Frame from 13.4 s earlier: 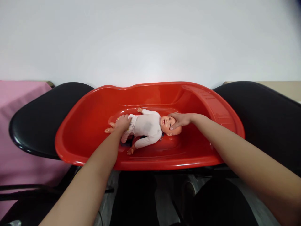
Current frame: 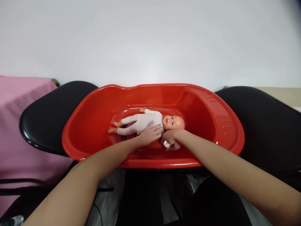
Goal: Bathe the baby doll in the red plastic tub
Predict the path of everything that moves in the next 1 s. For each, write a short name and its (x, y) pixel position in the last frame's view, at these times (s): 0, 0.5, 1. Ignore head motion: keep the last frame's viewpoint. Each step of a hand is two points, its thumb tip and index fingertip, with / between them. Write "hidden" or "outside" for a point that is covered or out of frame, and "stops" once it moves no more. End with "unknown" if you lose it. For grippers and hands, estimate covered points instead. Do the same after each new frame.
baby doll with white body: (149, 122) (147, 117) (146, 115)
left hand: (158, 137)/(163, 134) (151, 120)/(154, 117) (145, 114)/(148, 110)

